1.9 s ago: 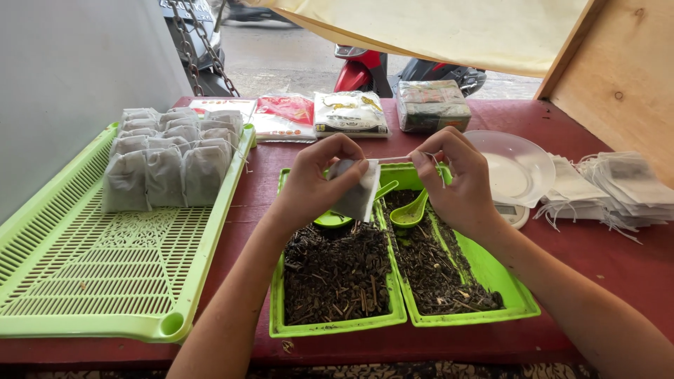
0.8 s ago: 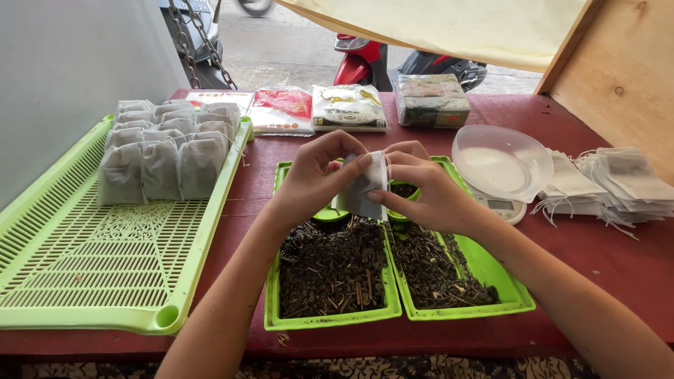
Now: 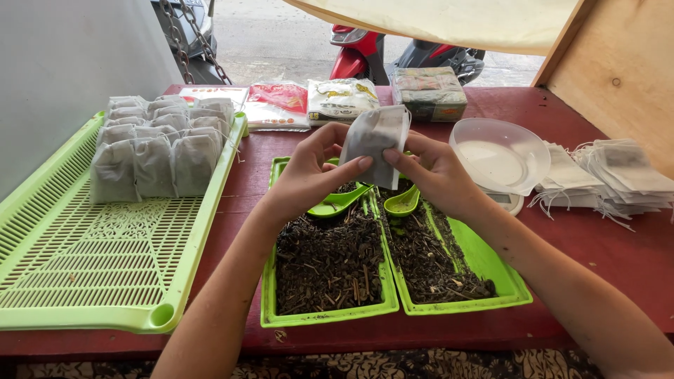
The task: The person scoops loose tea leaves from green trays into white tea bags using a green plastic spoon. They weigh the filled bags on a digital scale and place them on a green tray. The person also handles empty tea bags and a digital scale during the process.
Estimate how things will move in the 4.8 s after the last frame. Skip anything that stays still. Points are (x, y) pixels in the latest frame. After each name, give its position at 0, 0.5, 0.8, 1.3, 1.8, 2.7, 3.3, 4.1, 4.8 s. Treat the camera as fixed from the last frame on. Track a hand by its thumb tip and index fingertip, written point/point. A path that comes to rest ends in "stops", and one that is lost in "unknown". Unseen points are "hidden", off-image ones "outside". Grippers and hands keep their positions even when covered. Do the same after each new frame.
filled white tea bag: (375, 147) (381, 146) (432, 113) (507, 120) (487, 133) stops
left hand: (369, 164)/(365, 141) (376, 165)/(371, 144) (420, 96)/(414, 103) (501, 101)/(486, 105) (481, 112)/(466, 108) (469, 99)/(443, 116) (467, 102)/(444, 127) (467, 106)/(446, 129) (471, 107)/(453, 112)
right hand: (384, 154)/(370, 151) (394, 150)/(400, 142) (451, 105)/(450, 106) (520, 108)/(531, 115) (507, 113)/(514, 112) (558, 116)/(556, 117) (556, 118)/(554, 118) stops

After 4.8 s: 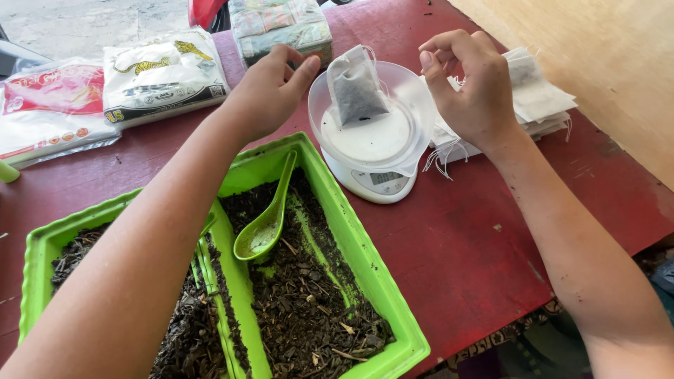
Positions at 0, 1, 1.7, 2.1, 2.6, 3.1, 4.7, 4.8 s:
filled white tea bag: (356, 87) (365, 88) (289, 60) outside (121, 200) (156, 194) outside outside
left hand: (318, 60)/(303, 66) (360, 65)/(355, 56) outside outside (142, 240)/(140, 223) (165, 242)/(150, 219) outside outside
right hand: (427, 55)/(425, 57) (418, 67)/(413, 62) (357, 35)/(370, 34) (149, 142)/(153, 124) (198, 205)/(184, 167) (206, 205)/(189, 173) outside outside

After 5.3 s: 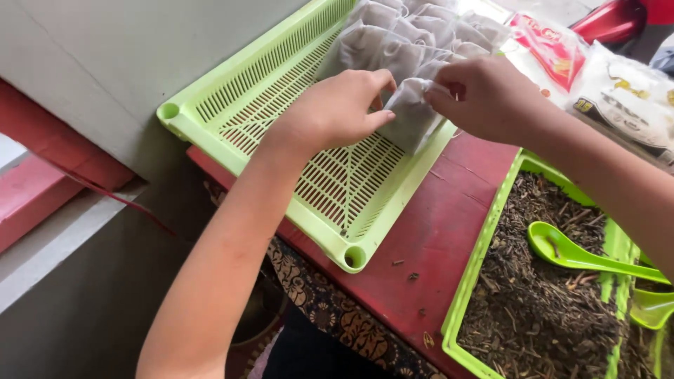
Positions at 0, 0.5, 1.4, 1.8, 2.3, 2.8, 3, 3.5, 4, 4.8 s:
green plastic spoon: (577, 256) (577, 256) (577, 256) (561, 246) (596, 251) (664, 337) (647, 361) (632, 294) (661, 243) (622, 243)
left hand: (392, 115)/(392, 95) (393, 150)/(399, 132) (413, 102)/(422, 72) (549, 275)/(572, 243) (614, 273)/(621, 242) (614, 290)/(621, 254) (614, 289)/(633, 265) (626, 329)/(654, 278) (672, 309)/(655, 249) outside/(648, 207)
right hand: (428, 95)/(460, 106) (439, 85)/(458, 99) (591, 274)/(580, 224) (642, 281)/(651, 253) (666, 293)/outside outside outside outside outside outside

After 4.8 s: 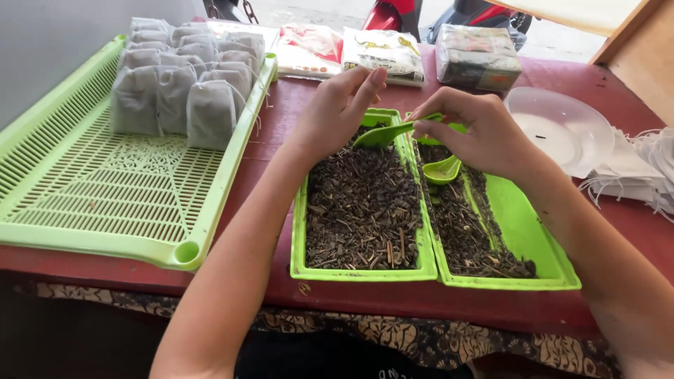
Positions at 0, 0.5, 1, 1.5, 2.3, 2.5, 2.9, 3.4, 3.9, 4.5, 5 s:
green plastic spoon: (388, 134) (393, 138) (401, 132) (400, 134) (403, 138) (399, 132) (387, 112) (390, 120) (387, 120) (381, 129) (374, 124)
left hand: (385, 78)/(380, 101) (402, 104)/(394, 112) (403, 133)/(404, 125) (402, 134)/(401, 131) (399, 140)/(397, 144) (398, 134)/(400, 136) (384, 119)/(373, 123) (387, 129)/(386, 128) (384, 126)/(384, 120) (399, 115)/(389, 115) (390, 106)/(381, 108)
right hand: (419, 128)/(417, 121) (419, 123)/(411, 115) (426, 114)/(415, 112) (426, 115)/(412, 116) (420, 121)/(414, 123) (423, 117)/(418, 107) (423, 120)/(413, 87) (421, 128)/(406, 99) (422, 134)/(407, 92) (420, 140)/(403, 106) (493, 345)/(527, 351)

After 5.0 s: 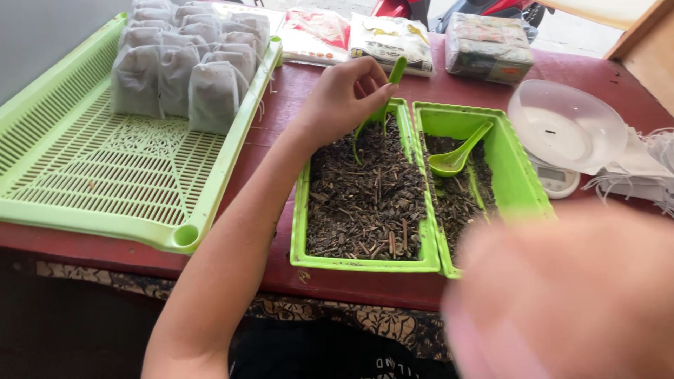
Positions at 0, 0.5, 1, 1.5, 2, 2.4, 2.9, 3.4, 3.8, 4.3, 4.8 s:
green plastic spoon: (377, 112) (379, 110) (382, 112) (388, 109) (368, 93) (368, 114) (380, 135) (387, 149) (393, 155) (378, 168) (388, 154)
left hand: (394, 93)/(385, 95) (393, 94)/(387, 95) (399, 98)/(391, 96) (398, 82)/(390, 89) (355, 36)/(371, 60) (349, 34)/(373, 62) (345, 33)/(373, 66) (351, 35)/(374, 70) stops
right hand: (489, 340)/(523, 347) outside (416, 103)/(410, 48) (418, 78)/(414, 73) (403, 100)/(406, 90) (400, 107)/(403, 111) (414, 112)/(414, 116) (407, 129)/(398, 127) (402, 160)/(387, 154) (406, 158)/(389, 160) (427, 140)/(410, 145)

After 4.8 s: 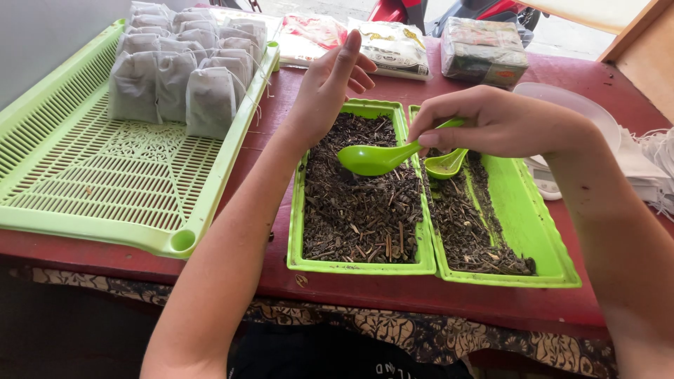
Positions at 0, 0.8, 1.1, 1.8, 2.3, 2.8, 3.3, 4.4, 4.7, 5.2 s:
green plastic spoon: (388, 157) (388, 197) (386, 184) (380, 153) (382, 139) (381, 124) (385, 112) (382, 195) (376, 177) (382, 133)
left hand: (350, 41)/(373, 75) (352, 45)/(374, 76) (351, 43)/(375, 76) (355, 45)/(375, 76) (356, 46)/(376, 80) (358, 47)/(378, 82) stops
right hand: (426, 143)/(410, 147) (420, 176)/(413, 188) (417, 166)/(407, 176) (406, 146)/(397, 149) (403, 141)/(394, 127) (409, 122)/(392, 113) (413, 115)/(395, 97) (414, 185)/(377, 184) (413, 171)/(379, 166) (409, 139)/(391, 127)

